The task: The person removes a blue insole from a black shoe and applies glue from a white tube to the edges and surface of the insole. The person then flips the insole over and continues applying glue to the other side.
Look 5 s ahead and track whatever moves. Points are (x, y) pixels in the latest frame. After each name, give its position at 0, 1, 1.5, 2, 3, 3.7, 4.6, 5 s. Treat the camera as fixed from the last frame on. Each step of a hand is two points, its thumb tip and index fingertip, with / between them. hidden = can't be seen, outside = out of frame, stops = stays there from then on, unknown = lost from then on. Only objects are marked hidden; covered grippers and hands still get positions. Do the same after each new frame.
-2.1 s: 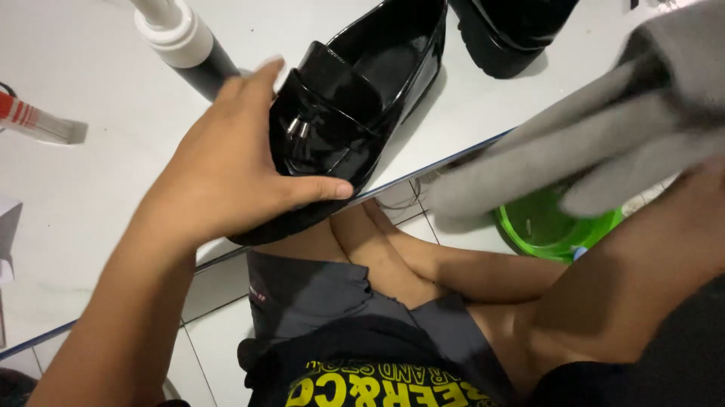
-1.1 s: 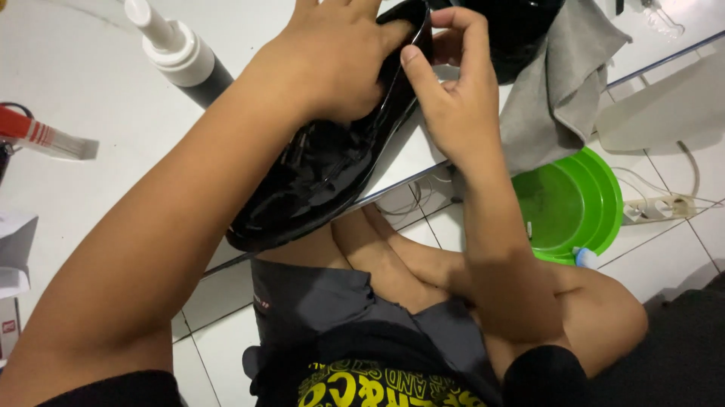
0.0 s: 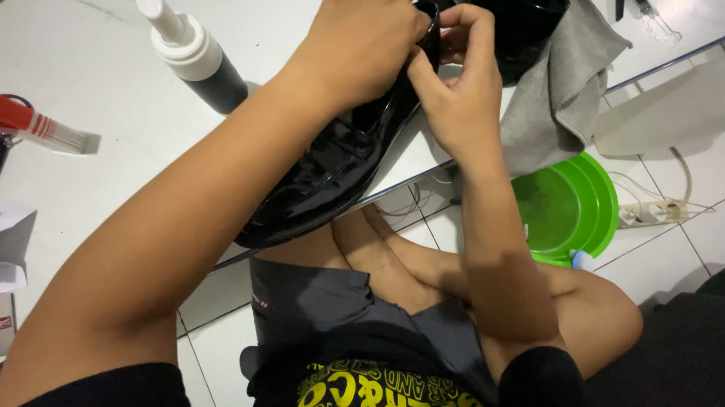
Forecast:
glossy black tassel loafer: (342, 141) (343, 132) (338, 137) (340, 134) (334, 142) (334, 141) (334, 154) (314, 136)
left hand: (404, 42)/(402, 43) (416, 47)/(401, 44) (410, 42)/(403, 39) (418, 42)/(413, 34) (415, 48)/(407, 43) (418, 46)/(426, 21) (409, 48)/(426, 14) unknown
right hand: (411, 56)/(441, 19) (418, 61)/(444, 21) (414, 61)/(442, 20) (414, 58)/(440, 18) (419, 68)/(442, 21) (420, 70)/(442, 21) (423, 78)/(454, 27) (456, 24)/(462, 16)

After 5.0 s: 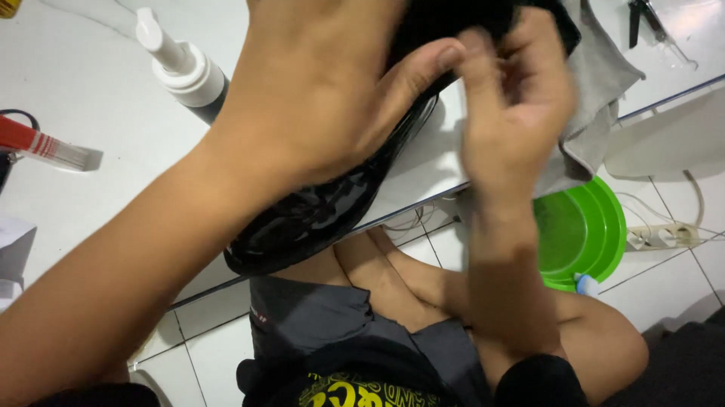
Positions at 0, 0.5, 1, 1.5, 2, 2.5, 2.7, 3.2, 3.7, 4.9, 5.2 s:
glossy black tassel loafer: (323, 203) (323, 203) (323, 203) (323, 203) (323, 203) (323, 203) (323, 203) (323, 203) (323, 203) (328, 102) (353, 67)
blue and black insole: (453, 23) (544, 149) (444, 255) (409, 279) (403, 281) (387, 266) (392, 259) (389, 260) (381, 265) (374, 255) (343, 245)
right hand: (465, 45)/(472, 37) outside (498, 175)/(536, 157) (460, 188)/(472, 181) (448, 194)/(450, 192) (420, 300)/(446, 309) (429, 323)/(447, 342) (419, 352)/(431, 351) (438, 360)/(418, 328) (375, 86)/(413, 25) (391, 53)/(397, 41)

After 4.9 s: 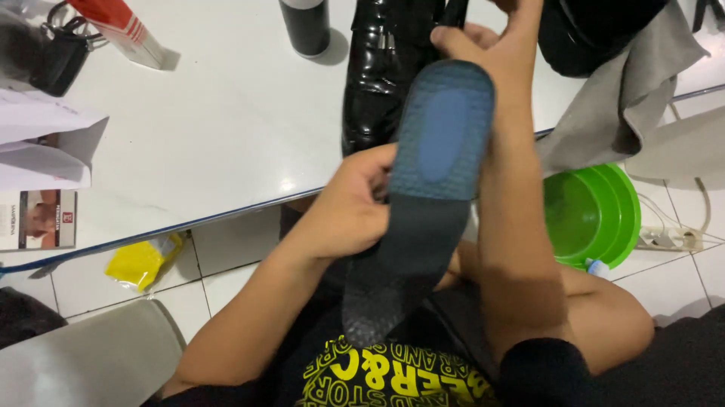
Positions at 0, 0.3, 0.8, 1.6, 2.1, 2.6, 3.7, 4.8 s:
glossy black tassel loafer: (391, 51) (420, 20) (419, 58) stops
blue and black insole: (425, 203) (396, 189) (257, 200) (265, 166) stops
orange and white glue box: (122, 25) (122, 25) (128, 35) (403, 130) (443, 194) (429, 192) (431, 207) (217, 83)
white glue tube: hidden hidden hidden hidden hidden hidden (496, 205) (422, 194)
left hand: (422, 215)/(441, 163) (392, 198)/(411, 152) (244, 180)/(280, 144) (385, 202)/(313, 70) (425, 231)/(437, 164) (422, 222)/(431, 160) (426, 217)/(431, 170) (421, 215)/(422, 174)
right hand: (443, 40)/outside (466, 8)/outside (156, 58)/(179, 5) (428, 158)/(433, 104) (451, 217)/(437, 180) (449, 214)/(466, 191) (488, 201)/(519, 189) (443, 223)/(445, 163)

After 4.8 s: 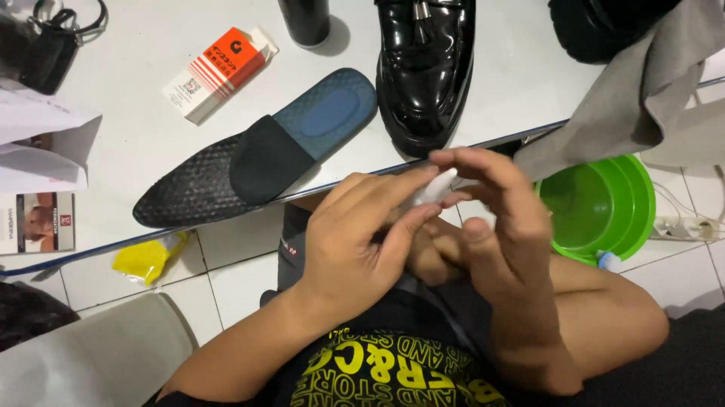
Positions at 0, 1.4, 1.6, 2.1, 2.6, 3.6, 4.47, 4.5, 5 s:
blue and black insole: (261, 156) (295, 156) (283, 173) (382, 291) (411, 295) (407, 298) (400, 297) (401, 296) (401, 261)
white glue tube: (431, 192) (421, 203) (425, 200) (480, 228) (482, 227) (477, 224) (480, 226) (482, 226) (488, 218)
left hand: (428, 214)/(431, 172) (319, 114)/(289, 83) (320, 137)/(304, 120) (405, 228)/(435, 217) (425, 206)/(462, 229) (421, 210)/(451, 232) (412, 269)/(455, 220) (409, 277)/(456, 216) (413, 184)/(445, 208)
right hand: (452, 223)/(456, 160) (414, 218)/(409, 186) (417, 217)/(412, 184) (468, 245)/(474, 216) (474, 242)/(481, 212) (470, 237)/(480, 210) (473, 240)/(481, 212) (473, 240)/(483, 212) (476, 234)/(489, 203)

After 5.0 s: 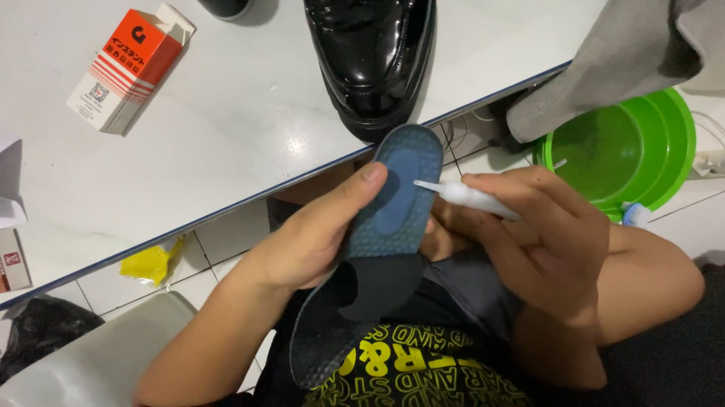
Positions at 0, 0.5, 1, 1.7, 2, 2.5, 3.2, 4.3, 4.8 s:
blue and black insole: (376, 257) (381, 266) (381, 265) (381, 270) (381, 270) (381, 270) (378, 266) (376, 265) (389, 277)
white glue tube: (471, 198) (456, 194) (459, 196) (469, 177) (467, 176) (471, 176) (489, 183) (465, 265) (492, 181)
left hand: (371, 171)/(420, 191) (373, 174)/(429, 221) (367, 169)/(428, 219) (377, 176)/(434, 233) (377, 175)/(435, 229) (377, 174)/(438, 231) (367, 174)/(427, 222) (357, 156)/(430, 210) (416, 219)/(435, 229)
right hand: (461, 216)/(469, 181) (453, 210)/(456, 176) (454, 211)/(459, 180) (465, 194)/(472, 163) (465, 190)/(471, 161) (470, 191)/(474, 159) (481, 199)/(488, 164) (432, 262)/(425, 236) (436, 189)/(442, 167)

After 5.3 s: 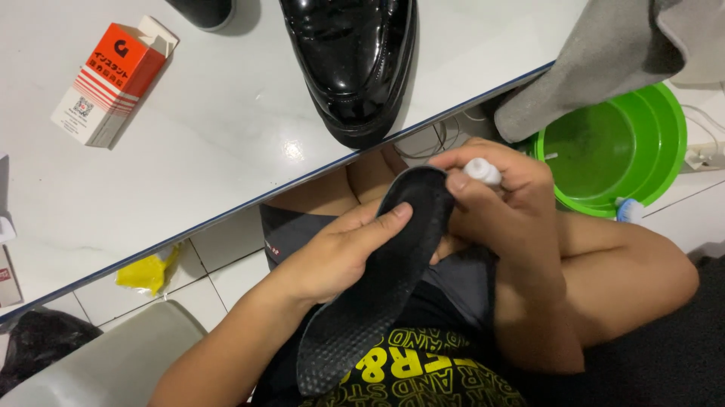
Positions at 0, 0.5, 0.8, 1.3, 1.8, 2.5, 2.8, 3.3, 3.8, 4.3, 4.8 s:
blue and black insole: (383, 280) (382, 280) (381, 279) (381, 275) (384, 274) (383, 278) (380, 283) (384, 283) (380, 279) (382, 277) (377, 248)
white glue tube: (483, 172) (475, 171) (482, 172) (475, 205) (466, 206) (480, 202) (482, 215) (477, 189) (475, 180) (500, 176) (471, 226)
left hand: (402, 209)/(433, 225) (407, 220)/(423, 233) (406, 229)/(421, 228) (409, 229)/(426, 213) (407, 228)/(421, 211) (410, 230)/(424, 221) (414, 233)/(429, 218) (406, 214)/(419, 239) (383, 189)/(428, 217) (386, 187)/(439, 237) (338, 163)/(411, 188)
right hand: (452, 182)/(435, 171) (432, 188)/(433, 174) (434, 191)/(437, 166) (433, 195)/(446, 188) (432, 200)/(442, 194) (444, 202)/(454, 202) (440, 216)/(449, 212) (431, 186)/(433, 175) (432, 181)/(433, 173) (448, 188)/(455, 159) (429, 223)/(437, 194)

